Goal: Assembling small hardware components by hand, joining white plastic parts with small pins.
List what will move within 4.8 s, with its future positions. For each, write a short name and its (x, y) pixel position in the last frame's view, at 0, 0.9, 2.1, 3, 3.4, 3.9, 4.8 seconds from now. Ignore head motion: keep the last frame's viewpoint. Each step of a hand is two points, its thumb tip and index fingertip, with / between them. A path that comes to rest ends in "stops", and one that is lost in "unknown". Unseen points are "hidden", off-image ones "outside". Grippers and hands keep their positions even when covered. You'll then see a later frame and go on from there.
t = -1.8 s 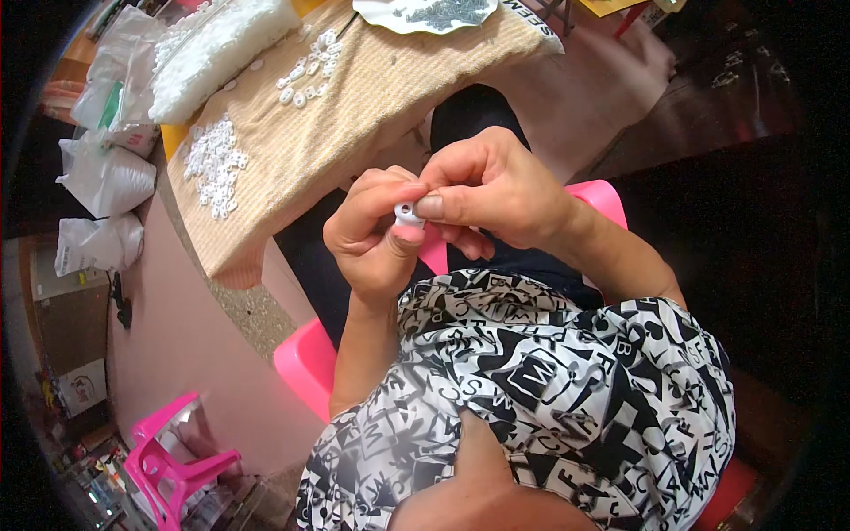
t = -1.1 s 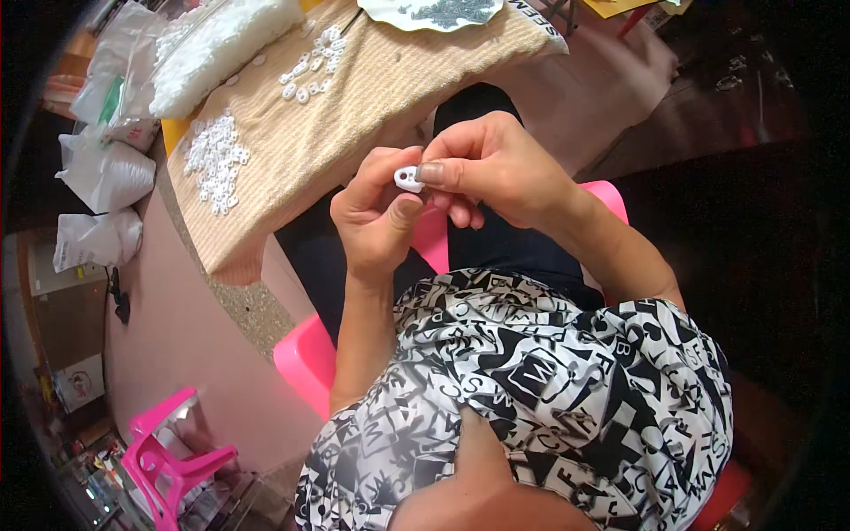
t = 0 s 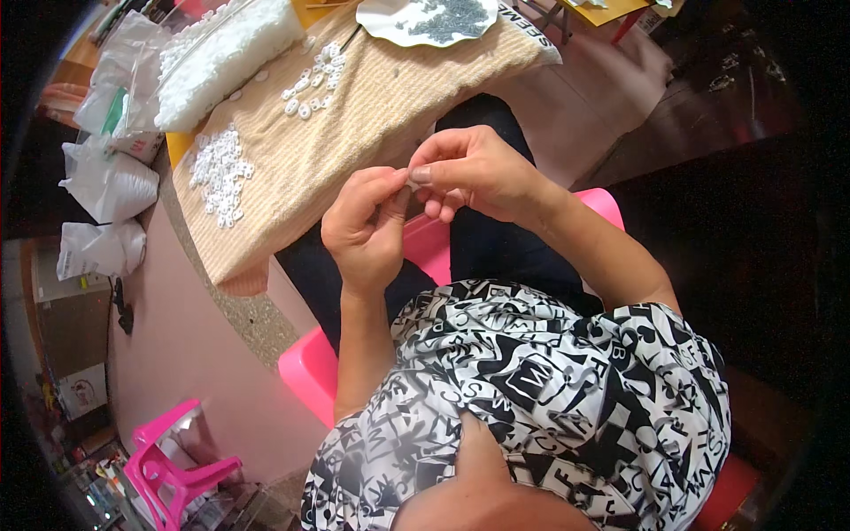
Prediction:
white oval plastic cord lock: (410, 182) (417, 182) (417, 188) hidden hidden (187, 149) (187, 149)
left hand: (406, 187)/(403, 175) (408, 190)/(408, 182) (420, 198)/(405, 183) (351, 155)/(350, 152) (195, 134)/(193, 132) (235, 121)/(234, 113) (294, 97)/(290, 99)
right hand: (420, 170)/(413, 176) (420, 174)/(419, 179) (422, 175)/(418, 188) (410, 166)/(403, 174) (436, 188)/(434, 190) (411, 89)/(406, 81) (415, 21)/(410, 21)

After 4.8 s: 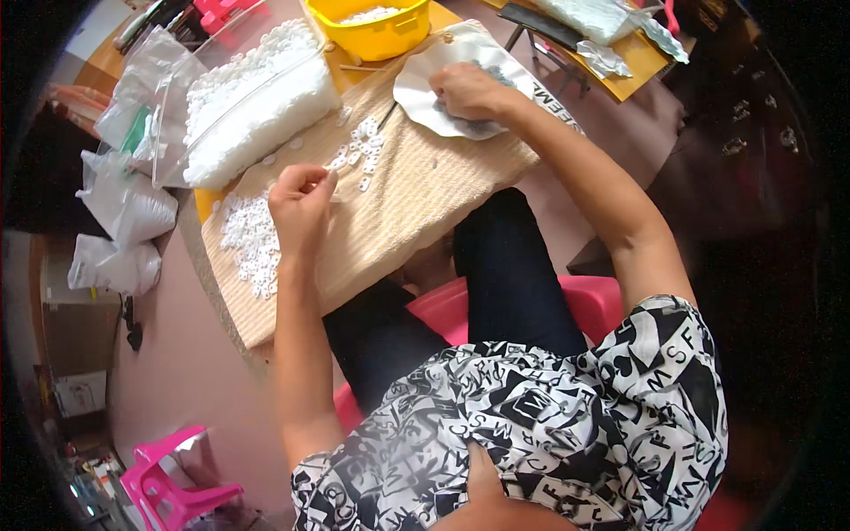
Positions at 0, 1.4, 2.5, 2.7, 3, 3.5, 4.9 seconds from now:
white plastic ring insert: hidden (438, 295) (444, 298) (446, 298) (450, 305) (434, 290) (341, 273)
left hand: (332, 175)/(328, 176) (430, 305)/(429, 282) (440, 306)/(436, 287) (443, 303)/(440, 290) (445, 305)/(444, 297) (431, 294)/(426, 280) (340, 279)/(335, 260)
right hand: (450, 96)/(445, 94) (462, 292)/(449, 270) (457, 293)/(452, 278) (458, 295)/(455, 282) (456, 301)/(458, 291) (457, 285)/(449, 275) (431, 238)/(422, 231)

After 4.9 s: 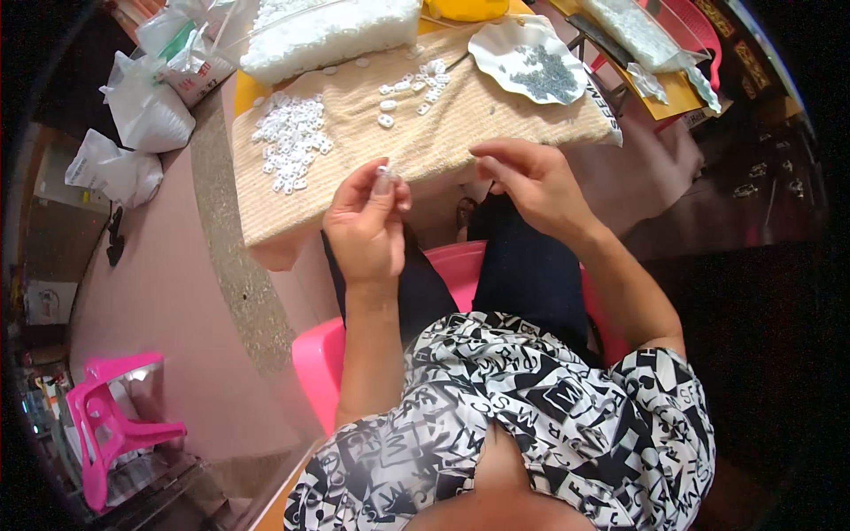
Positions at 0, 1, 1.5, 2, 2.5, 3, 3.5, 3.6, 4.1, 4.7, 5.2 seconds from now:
white plastic ring insert: (386, 174) (451, 192) (487, 211) (500, 215) (490, 209) (496, 215) (500, 219) (500, 220) (498, 226) (502, 242) (493, 230)
white oval plastic housing: (385, 121) (485, 184) (503, 213) (507, 198) (518, 191) (517, 199) (515, 207) (514, 207) (508, 217) (504, 234) (496, 224)
small metal spring pin: hidden (461, 188) (496, 206) (508, 211) (498, 204) (504, 209) hidden hidden hidden hidden hidden
left hand: (384, 179)/(383, 160) (446, 200)/(450, 178) (485, 219)/(488, 197) (496, 225)/(502, 201) (487, 218)/(487, 193) (490, 220)/(489, 200) (496, 222)/(496, 204) unknown
right hand: (485, 161)/(475, 157) (500, 186)/(478, 173) (512, 212)/(500, 202) (515, 191)/(499, 193) (529, 190)/(515, 180) (530, 202)/(515, 193) (524, 210)/(514, 202) (522, 210)/(512, 201) (518, 218)/(507, 212) (511, 231)/(506, 234) (508, 219)/(496, 217)

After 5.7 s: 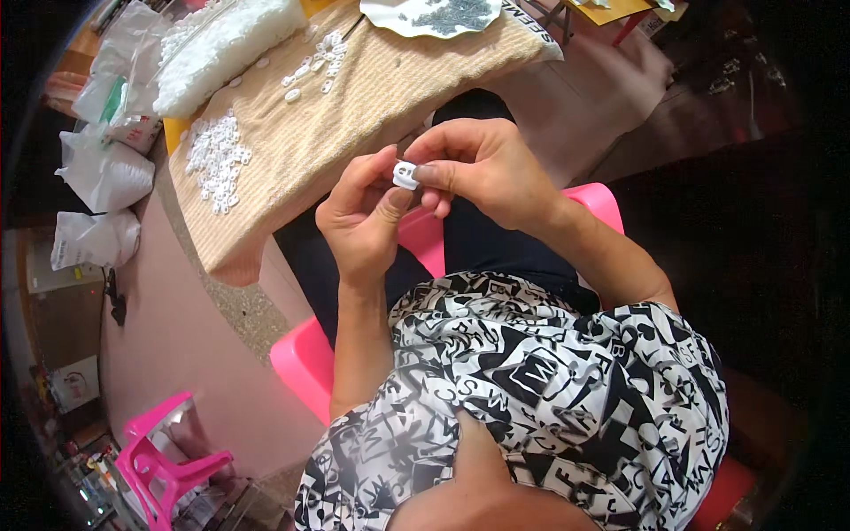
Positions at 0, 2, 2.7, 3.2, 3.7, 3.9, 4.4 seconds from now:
white plastic ring insert: hidden hidden hidden hidden hidden (314, 135) (311, 156)
left hand: (409, 194)/(390, 151) (336, 167)/(338, 158) (288, 68)/(290, 61) (318, 65)/(319, 64) (290, 96)/(287, 88) (313, 139)/(309, 133) (312, 158)/(305, 148)
right hand: (420, 170)/(407, 164) outside (418, 26)/(419, 25) (416, 18)/(413, 17) (421, 7)/(415, 9) (410, 5)/(414, 5) outside

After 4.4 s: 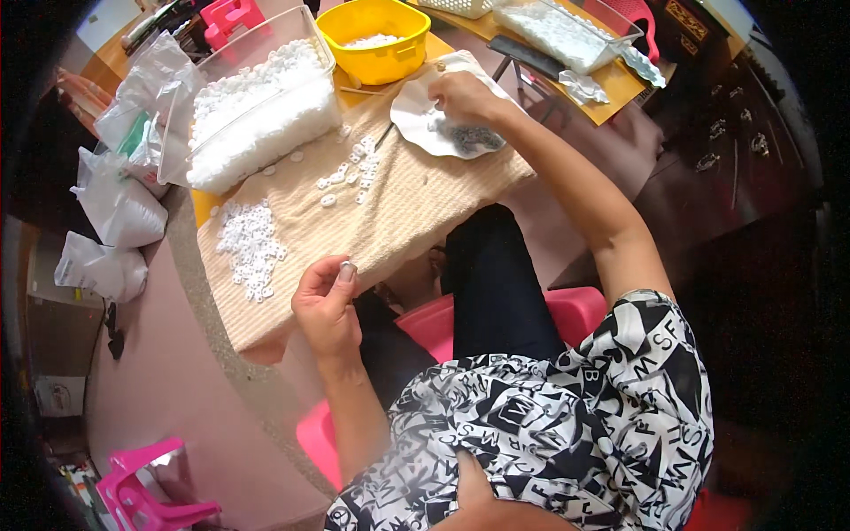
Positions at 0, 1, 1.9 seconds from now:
white plastic ring insert: (348, 265) (384, 272) (428, 283)
left hand: (349, 268)/(342, 257) (376, 276)/(382, 255) (423, 292)/(417, 270)
right hand: (443, 102)/(435, 98) (442, 212)/(428, 208) (444, 279)/(434, 266)

